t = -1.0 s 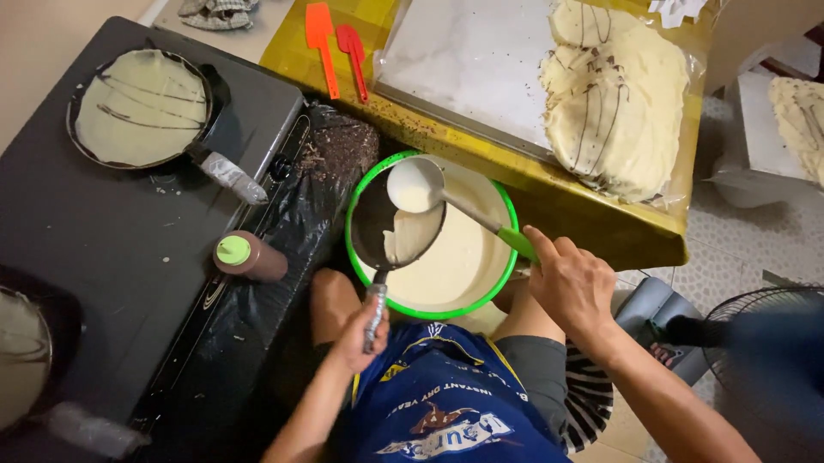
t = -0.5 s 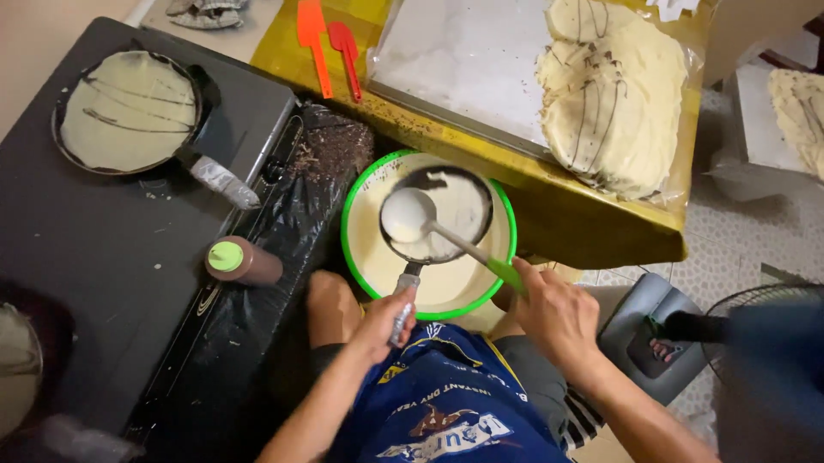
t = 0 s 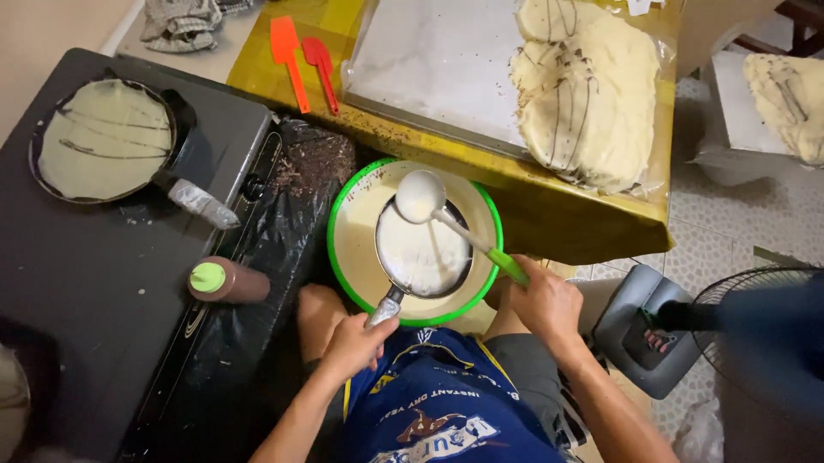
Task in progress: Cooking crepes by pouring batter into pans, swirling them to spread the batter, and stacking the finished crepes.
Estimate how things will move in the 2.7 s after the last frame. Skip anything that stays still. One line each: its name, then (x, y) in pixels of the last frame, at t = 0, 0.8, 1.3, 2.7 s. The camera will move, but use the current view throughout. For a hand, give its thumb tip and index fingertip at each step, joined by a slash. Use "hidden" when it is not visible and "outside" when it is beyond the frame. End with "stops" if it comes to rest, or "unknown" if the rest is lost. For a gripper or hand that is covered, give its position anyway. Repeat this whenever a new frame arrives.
small black frying pan with foil-wrapped handle: (424, 248) (401, 245) (407, 248) (108, 130)
ladle with green handle: (458, 228) (474, 229) (474, 287) (434, 269)
frying pan with chocolate-drizzled crepe: (106, 140) (106, 140) (106, 140) (289, 11)
left hand: (394, 320)/(387, 338) (380, 324)/(365, 328) (352, 313)/(337, 324) (198, 185)/(224, 196)
right hand: (520, 287)/(518, 258) (526, 282)/(527, 258) (505, 308)/(503, 307) (405, 125)/(381, 130)

